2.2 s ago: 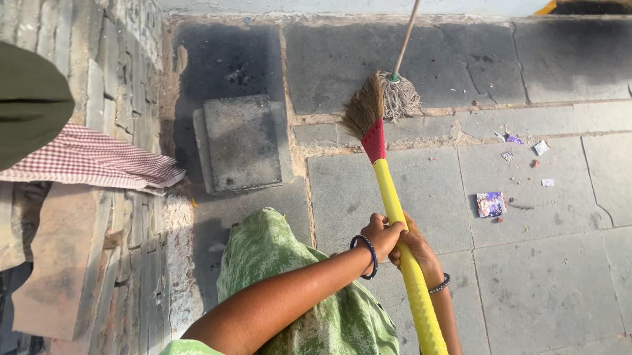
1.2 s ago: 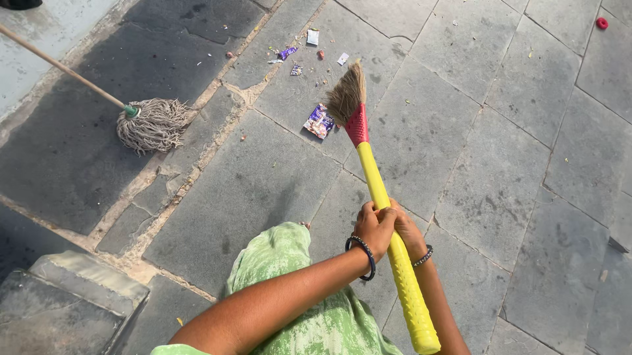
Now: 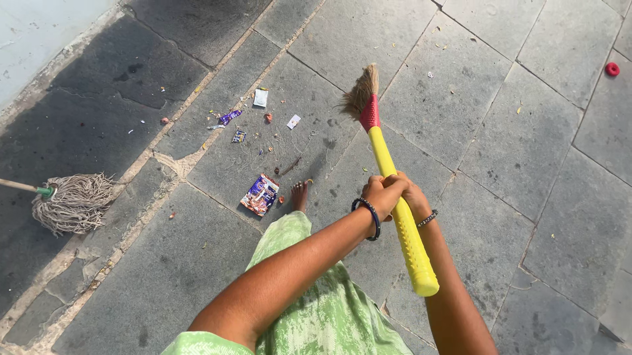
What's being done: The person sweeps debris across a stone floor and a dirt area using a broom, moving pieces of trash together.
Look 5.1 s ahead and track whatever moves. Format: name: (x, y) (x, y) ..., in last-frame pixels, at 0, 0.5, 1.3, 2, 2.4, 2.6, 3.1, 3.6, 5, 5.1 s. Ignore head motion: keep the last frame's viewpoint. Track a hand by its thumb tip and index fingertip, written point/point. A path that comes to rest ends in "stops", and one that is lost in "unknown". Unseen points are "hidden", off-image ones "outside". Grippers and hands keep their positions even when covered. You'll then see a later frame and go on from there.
grass broom with yellow handle: (382, 155) (354, 55) outside outside outside outside outside outside outside outside
left hand: (408, 185)/(389, 183) (392, 92)/(372, 94) outside/(368, 1) outside outside outside outside outside outside outside
right hand: (391, 178)/(387, 176) (367, 88)/(364, 90) outside outside outside outside outside outside outside outside

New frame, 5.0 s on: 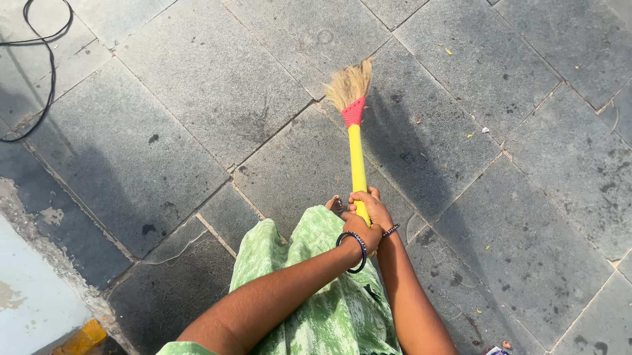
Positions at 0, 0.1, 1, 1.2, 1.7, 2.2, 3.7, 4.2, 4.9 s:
grass broom with yellow handle: (355, 143) (348, 136) (327, 22) (288, 27) (346, 6) outside outside outside outside
left hand: (377, 225)/(356, 222) (377, 207)/(366, 210) (350, 95)/(331, 101) (317, 83)/(299, 90) (317, 36)/(301, 42) outside outside outside outside
right hand: (352, 194)/(361, 189) (351, 177)/(355, 178) (325, 80)/(337, 78) (292, 65)/(299, 72) (322, 50)/(335, 61) outside outside outside outside

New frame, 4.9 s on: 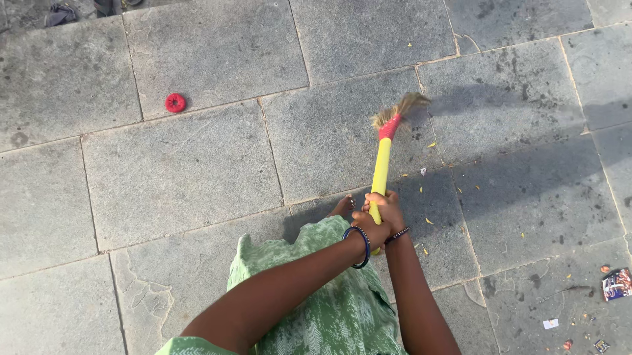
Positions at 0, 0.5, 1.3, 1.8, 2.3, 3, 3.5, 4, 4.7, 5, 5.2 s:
grass broom with yellow handle: (383, 157) (401, 134) (401, 38) (461, 11) outside outside outside outside outside outside outside
left hand: (389, 223)/(366, 222) (427, 180)/(416, 180) (450, 97)/(424, 103) (462, 40)/(445, 45) (482, 9)/(461, 19) outside outside unknown
right hand: (368, 195)/(370, 197) (400, 160)/(400, 163) (410, 83)/(411, 84) (438, 43)/(439, 50) (445, 7)/(442, 14) outside outside/(514, 1) outside outside outside outside

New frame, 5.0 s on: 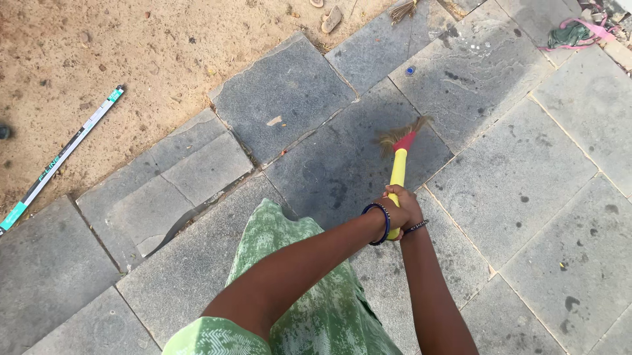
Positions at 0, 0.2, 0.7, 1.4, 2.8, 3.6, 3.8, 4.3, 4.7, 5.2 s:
grass broom with yellow handle: (399, 166) (391, 139) (389, 100) outside outside outside outside outside outside outside
left hand: (402, 240)/(378, 237) (409, 216)/(385, 215) (394, 104)/(373, 110) outside/(378, 2) outside outside outside outside outside outside
right hand: (388, 186)/(387, 192) (387, 164)/(386, 170) (377, 117)/(371, 123) (384, 18)/(380, 25) outside outside outside outside outside outside

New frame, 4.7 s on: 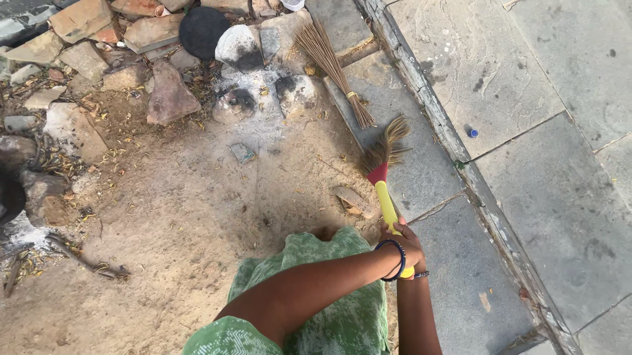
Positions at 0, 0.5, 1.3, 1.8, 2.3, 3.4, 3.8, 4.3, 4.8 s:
grass broom with yellow handle: (383, 195) (392, 187) (480, 160) (486, 168) (496, 167) (527, 176) (556, 154) outside (601, 211)
left hand: (437, 254)/(418, 248) (458, 238)/(438, 235) (561, 222)/(534, 218) (578, 231)/(551, 226) (589, 234)/(561, 228) (631, 263)/(600, 253) outside/(608, 248) outside/(620, 270) (607, 277)/(585, 264)
right hand: (398, 224)/(391, 218) (410, 219)/(403, 214) (526, 197)/(512, 198) (529, 203)/(514, 207) (539, 198)/(523, 201) (567, 211)/(555, 202) (604, 205)/(593, 190) outside (577, 243)/(584, 239)

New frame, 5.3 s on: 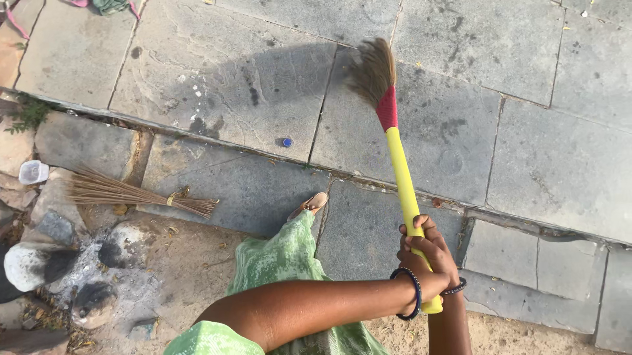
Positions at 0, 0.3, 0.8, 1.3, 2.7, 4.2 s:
grass broom with yellow handle: (400, 164) (462, 155) (416, 154) (510, 73) (457, 100) (478, 83)
left hand: (443, 276)/(435, 271) (464, 259)/(458, 259) (451, 237)/(445, 237) (561, 182)/(550, 182) (530, 136)/(519, 142) (551, 144)/(501, 136)
right hand: (410, 241)/(415, 225) (444, 215)/(455, 205) (420, 201)/(423, 191) (534, 137)/(540, 123) (481, 133)/(474, 124) (542, 117)/(506, 97)

